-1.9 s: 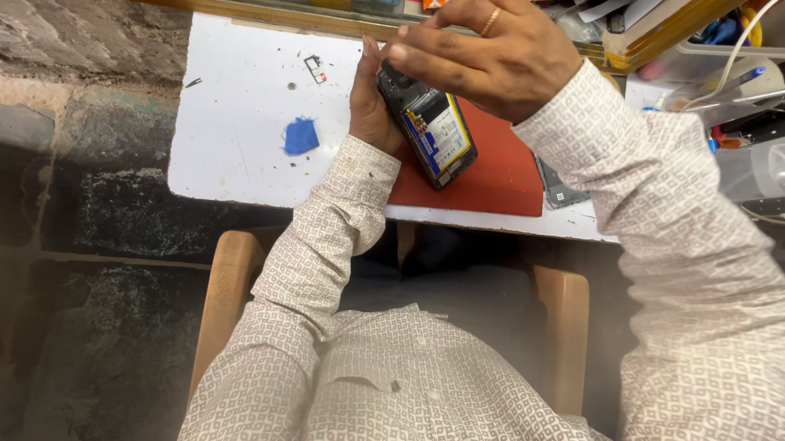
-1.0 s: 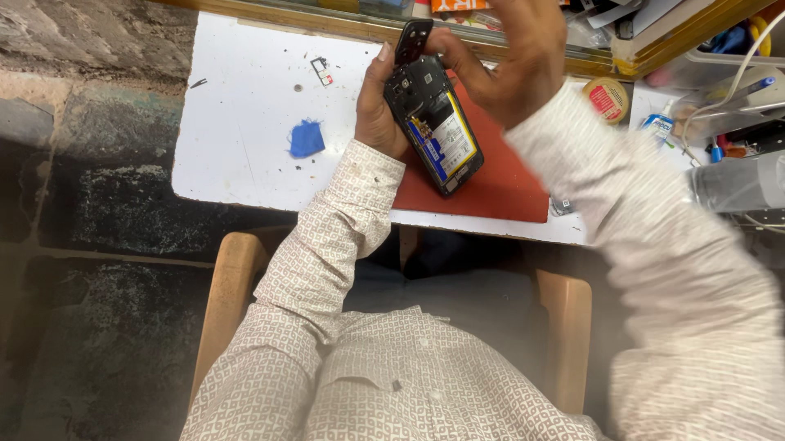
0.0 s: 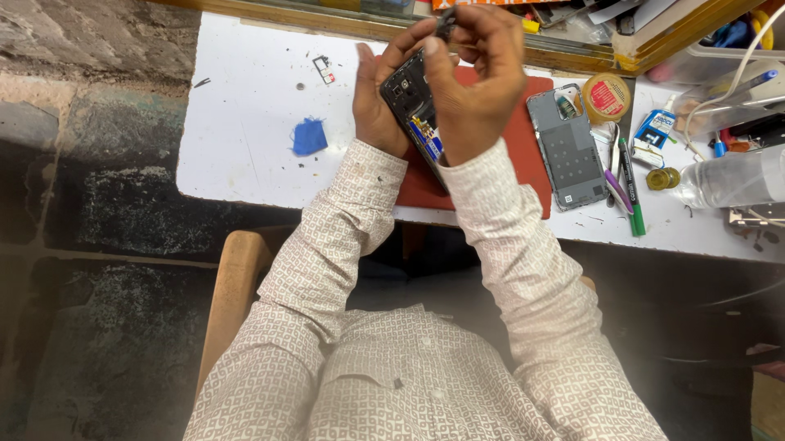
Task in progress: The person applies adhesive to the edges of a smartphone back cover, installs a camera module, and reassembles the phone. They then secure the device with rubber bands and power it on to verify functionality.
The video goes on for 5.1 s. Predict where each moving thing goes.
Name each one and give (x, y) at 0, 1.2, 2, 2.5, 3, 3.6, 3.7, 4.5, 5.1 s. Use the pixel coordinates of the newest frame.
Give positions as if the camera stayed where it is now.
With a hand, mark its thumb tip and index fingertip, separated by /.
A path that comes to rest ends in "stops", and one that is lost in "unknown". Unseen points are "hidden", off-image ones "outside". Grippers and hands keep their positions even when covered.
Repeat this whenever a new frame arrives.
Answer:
black camera module cover: (445, 23) (475, 128) (472, 145) (434, 162) (403, 175) (390, 174) (389, 175) (403, 163) (396, 178)
left hand: (360, 49)/(420, 29) (451, 122)/(452, 115) (454, 147)/(458, 145) (416, 154)/(416, 155) (384, 170)/(375, 170) (381, 175)/(375, 175) (377, 181)/(365, 179) (360, 197)/(363, 196) (381, 167)/(378, 172)
right hand: (431, 44)/(453, 13) (464, 138)/(483, 102) (460, 164)/(481, 122) (431, 179)/(436, 140) (404, 187)/(398, 154) (400, 180)/(393, 158) (400, 185)/(390, 157) (400, 185)/(399, 135) (393, 194)/(391, 150)

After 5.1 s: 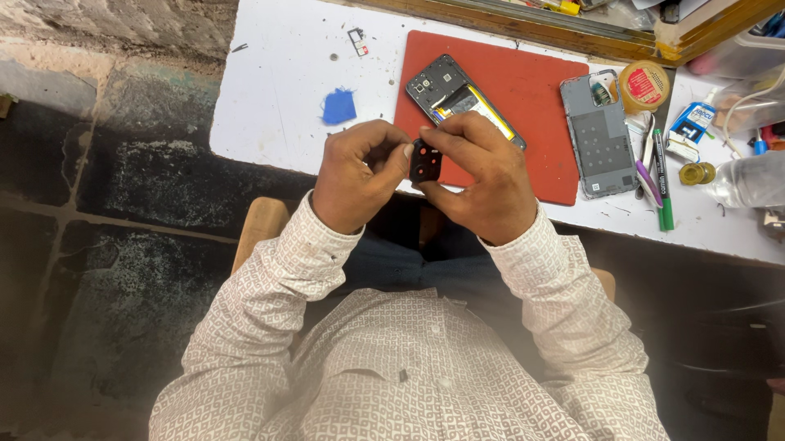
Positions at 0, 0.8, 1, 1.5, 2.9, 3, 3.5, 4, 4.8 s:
black camera module cover: (426, 160) (429, 152) (428, 152) (428, 167) (421, 167) (418, 171) (414, 198) (424, 161) (422, 186)
left hand: (411, 149)/(408, 154) (407, 172)/(407, 175) (407, 170)/(406, 174) (409, 157)/(405, 159) (396, 170)/(399, 175) (395, 172)/(396, 177) (398, 191)/(390, 196) (404, 175)/(403, 181) (406, 173)/(407, 177)
right hand: (421, 177)/(424, 130) (422, 172)/(430, 122) (423, 171)/(430, 123) (426, 185)/(424, 140) (426, 181)/(427, 143) (428, 186)/(424, 148) (434, 203)/(414, 176) (420, 188)/(429, 130) (429, 202)/(419, 155)

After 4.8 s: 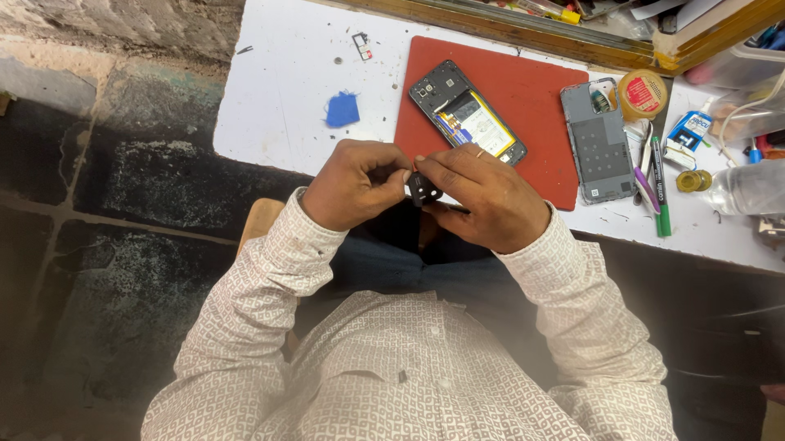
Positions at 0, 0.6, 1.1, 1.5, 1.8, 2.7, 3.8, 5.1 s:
smartphone body: (467, 115) (467, 115) (467, 115) (467, 115) (467, 115) (467, 115) (468, 124) (485, 154)
black camera module cover: (422, 189) (431, 171) (428, 187) (420, 199) (425, 198) (436, 186) (506, 168) (620, 254)
left hand: (406, 176)/(407, 179) (412, 172)/(408, 174) (418, 178)/(410, 185) (409, 191)/(408, 191) (403, 186)/(399, 183) (417, 171)/(435, 202) (449, 192)/(466, 101) (415, 191)/(434, 113)
right hand: (428, 205)/(420, 159) (427, 189)/(438, 148) (440, 200)/(431, 167) (443, 211)/(422, 181) (449, 208)/(425, 179) (455, 188)/(431, 155) (497, 193)/(520, 171) (638, 284)/(619, 259)

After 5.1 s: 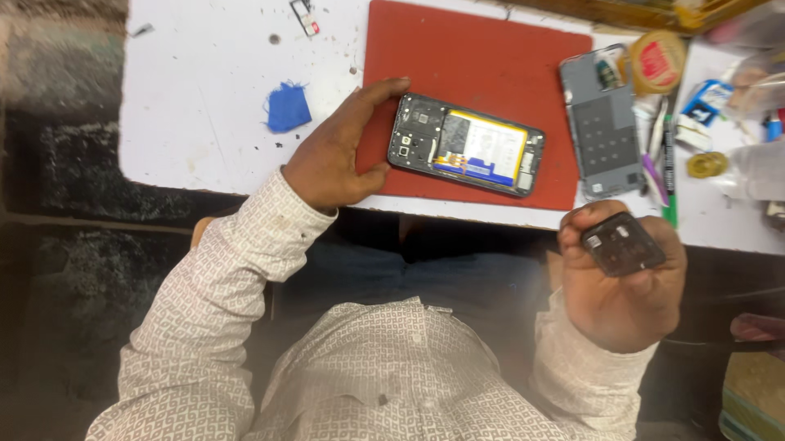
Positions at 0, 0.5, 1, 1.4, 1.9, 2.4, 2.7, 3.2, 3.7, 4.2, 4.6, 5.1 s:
black camera module cover: (622, 245) (464, 175) (414, 170) (413, 169) (423, 168) (420, 166) (420, 158) (412, 155) (412, 147) stops
phone back cover: (601, 123) (601, 123) (601, 123) (601, 123) (601, 123) (601, 123) (601, 123) (601, 123) (601, 123) (601, 123) (598, 98) (533, 153)
left hand: (386, 173)/(401, 78) (397, 204)/(408, 105) (411, 206)/(414, 104) (406, 205)/(420, 143) (385, 202)/(408, 173) (388, 205)/(408, 171) (395, 190)/(405, 164) (395, 174)/(404, 141) (381, 165)/(398, 131) (393, 157)/(397, 123) (412, 168)/(406, 116) (451, 124)/(441, 81)
right hand: (641, 279)/(620, 250) (467, 210)/(483, 183) (427, 198)/(430, 173) (428, 197)/(428, 170) (468, 189)/(446, 164) (458, 193)/(433, 169) (460, 189)/(433, 164) (448, 172)/(421, 149) (451, 160)/(423, 146) (480, 138)/(486, 115) (564, 132)/(661, 75) (509, 173)/(640, 124)

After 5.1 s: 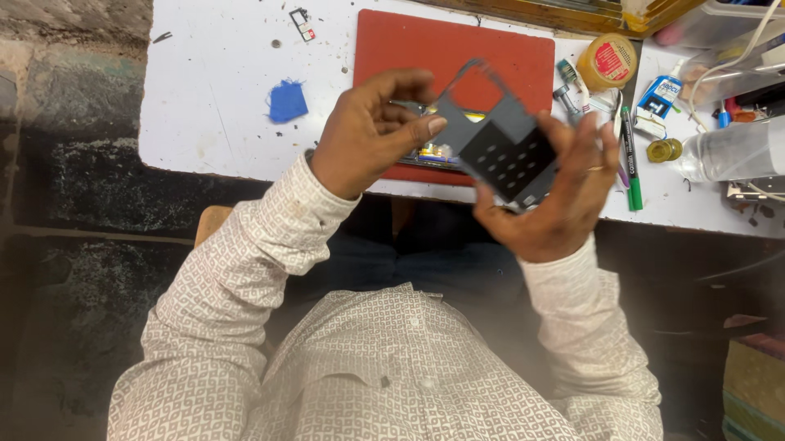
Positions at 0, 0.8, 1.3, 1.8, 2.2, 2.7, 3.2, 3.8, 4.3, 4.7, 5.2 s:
phone back cover: (497, 137) (488, 191) (457, 136) (452, 136) (452, 135) (451, 135) (450, 139) (454, 138) (441, 139) (432, 135) (438, 144)
left hand: (435, 128)/(426, 92) (420, 150)/(446, 137) (376, 164)/(381, 125) (387, 169)/(390, 146) (388, 167)/(389, 146) (390, 165)/(387, 144) (384, 163)/(415, 148) (393, 172)/(427, 149) (415, 176)/(417, 155) (421, 171)/(415, 154) (421, 171)/(412, 153)
right hand: (489, 171)/(590, 119) (536, 244)/(504, 193) (494, 186)/(487, 140) (480, 188)/(474, 144) (479, 189)/(473, 144) (480, 187)/(471, 143) (483, 190)/(475, 150) (458, 174)/(471, 145) (442, 175)/(447, 132) (434, 158)/(437, 116) (475, 161)/(495, 122)

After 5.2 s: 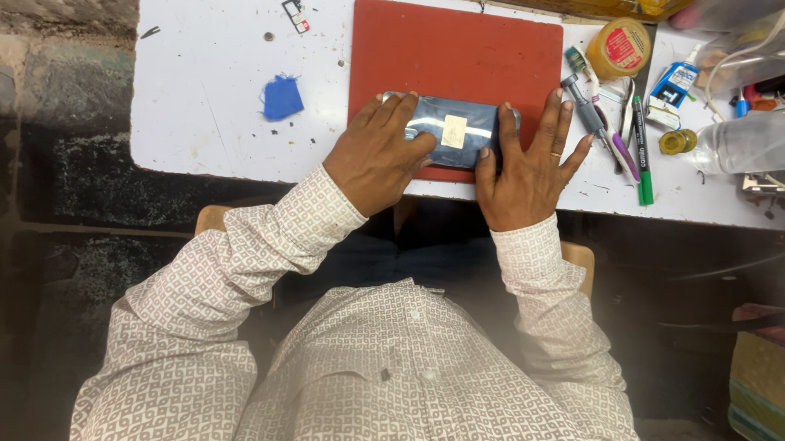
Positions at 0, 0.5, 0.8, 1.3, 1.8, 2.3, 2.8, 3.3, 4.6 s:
smartphone body: (449, 132) (449, 132) (425, 149) (423, 138) (417, 134) (428, 130) (433, 128) (427, 118) (427, 114)
phone back cover: (449, 131) (449, 131) (439, 134) (446, 104) (448, 100) (449, 100) (451, 97) (441, 94) (442, 107)
left hand: (428, 160)/(420, 142) (443, 178)/(448, 96) (434, 173)/(435, 103) (449, 103)/(447, 51) (448, 74)/(461, 50) (445, 69)/(455, 47) (446, 69)/(455, 44) (423, 68)/(432, 49) (402, 96)/(402, 84)
right hand: (485, 149)/(506, 107) (469, 152)/(496, 112) (466, 155)/(521, 124) (474, 86)/(491, 73) (490, 81)/(500, 56) (478, 71)/(495, 58) (520, 55)/(506, 39) (469, 77)/(477, 53) (477, 101)/(479, 87)

